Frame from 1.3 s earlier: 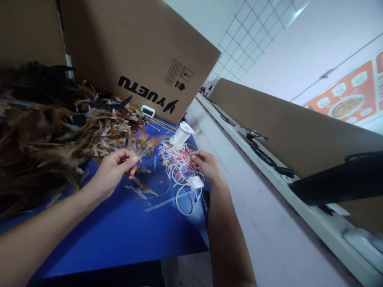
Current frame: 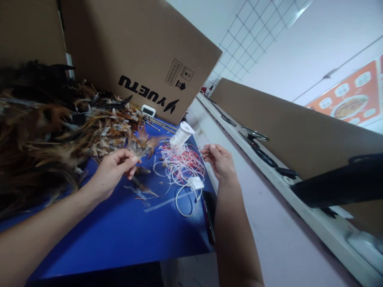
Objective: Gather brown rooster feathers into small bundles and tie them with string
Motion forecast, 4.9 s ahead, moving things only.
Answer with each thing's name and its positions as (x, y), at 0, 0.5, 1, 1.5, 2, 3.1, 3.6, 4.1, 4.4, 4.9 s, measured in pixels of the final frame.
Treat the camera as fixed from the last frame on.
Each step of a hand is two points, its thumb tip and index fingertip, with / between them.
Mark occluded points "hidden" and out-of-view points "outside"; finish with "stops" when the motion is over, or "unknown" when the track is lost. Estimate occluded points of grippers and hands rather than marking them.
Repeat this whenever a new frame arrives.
small brown feather bundle: (142, 148) (142, 150) (144, 148) (146, 153) (147, 154) (149, 166) (144, 175) (159, 173) (153, 166) (147, 179)
short white string tie: (200, 151) (164, 176) (156, 166) (151, 170) (150, 172) (149, 172) (150, 175) stops
left hand: (140, 159)/(136, 164) (142, 160)/(138, 166) (142, 159)/(137, 165) (145, 164)/(138, 168) (147, 166)/(139, 170) (142, 171)/(139, 178) (142, 184)/(144, 190) (151, 179)/(146, 185) (146, 170)/(141, 175) (144, 182)/(143, 188)
right hand: (210, 145)/(206, 148) (169, 170)/(165, 178) (160, 171)/(157, 182) (155, 176)/(153, 188) (154, 177)/(154, 189) (158, 175)/(151, 176) (156, 176)/(151, 178) (155, 170)/(152, 177) (148, 178)/(147, 182) (153, 177)/(149, 181)

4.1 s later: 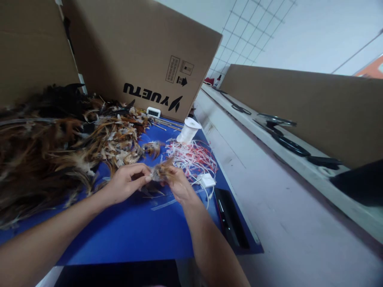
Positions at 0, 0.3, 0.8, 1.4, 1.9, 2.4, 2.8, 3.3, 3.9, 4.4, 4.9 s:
small brown feather bundle: (160, 171) (155, 165) (150, 178) (159, 170) (158, 168) (160, 168) (161, 167) (161, 167) (159, 168) (158, 169) (157, 169)
left hand: (152, 177)/(148, 183) (148, 169)/(145, 174) (148, 180)/(148, 187) (149, 174)/(148, 178) (147, 173)/(148, 177) (151, 171)/(150, 178) (152, 169)/(155, 180) (156, 178)/(152, 182) (157, 180)/(149, 182) (148, 178)/(148, 179) (148, 173)/(148, 177)
right hand: (156, 168)/(155, 175) (151, 177)/(150, 181) (155, 175)/(151, 180) (152, 175)/(154, 176) (153, 173)/(153, 176) (156, 172)/(159, 174) (156, 172)/(160, 174) (157, 172)/(162, 174) (154, 174)/(160, 175) stops

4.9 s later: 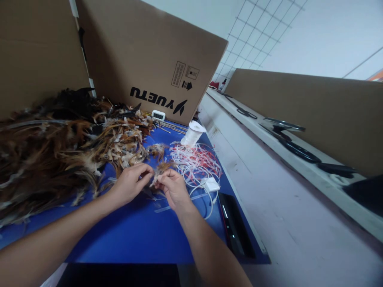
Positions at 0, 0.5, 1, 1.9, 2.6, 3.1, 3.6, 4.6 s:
small brown feather bundle: (161, 171) (160, 174) (158, 174) (153, 177) (152, 183) (154, 185) (154, 188) (155, 190)
left hand: (152, 174)/(152, 179) (153, 173)/(153, 177) (153, 176)/(155, 177) (151, 173)/(151, 176) (157, 174)/(152, 175) (160, 178)/(153, 181) (160, 182)/(155, 186) (162, 183)/(155, 189)
right hand: (158, 177)/(163, 179) (153, 178)/(160, 180) (154, 180)/(160, 181) (156, 178)/(157, 178) (162, 178)/(160, 178) (163, 179)/(160, 179) stops

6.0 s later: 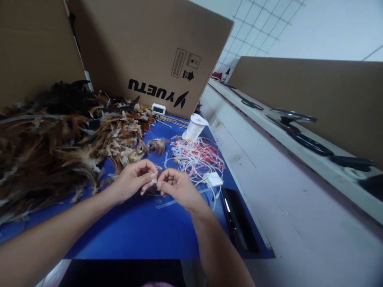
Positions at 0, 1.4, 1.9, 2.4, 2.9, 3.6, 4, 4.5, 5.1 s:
left hand: (158, 174)/(154, 176) (158, 177)/(154, 178) (158, 176)/(153, 175) (158, 177)/(153, 175) (159, 177)/(154, 175) (159, 178)/(156, 175) (159, 180)/(156, 172) (159, 184)/(158, 173) (160, 185)/(158, 177)

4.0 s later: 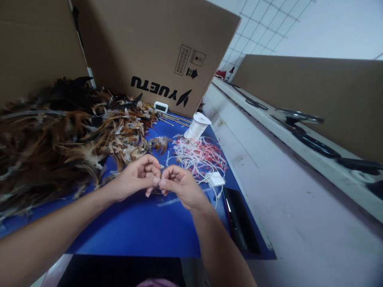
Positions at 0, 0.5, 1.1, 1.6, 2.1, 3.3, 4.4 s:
small brown feather bundle: (159, 182) (159, 181) (159, 182) (160, 180) (160, 181) (158, 172) (157, 171)
short white string tie: (159, 183) (157, 184) (157, 183) (159, 183) (159, 182) (159, 179) (158, 173)
left hand: (161, 178)/(158, 170) (161, 183)/(160, 172) (162, 183)/(160, 175) (164, 178)/(158, 180) (163, 176)/(157, 179) (162, 178)/(155, 178) (160, 171)/(151, 171)

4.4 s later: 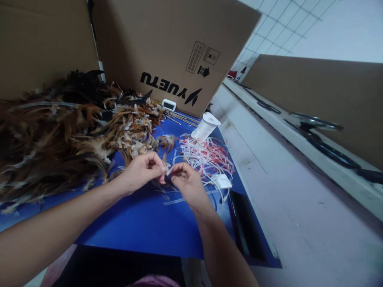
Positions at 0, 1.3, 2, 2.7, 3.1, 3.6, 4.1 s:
small brown feather bundle: (166, 169) (167, 171) (166, 172) (165, 175) stops
right hand: (171, 177)/(173, 172) (172, 171)/(171, 176) (169, 176)/(167, 178) (168, 177)/(169, 178) (168, 176)/(169, 177) (171, 175)/(169, 177) (169, 170)/(172, 168)

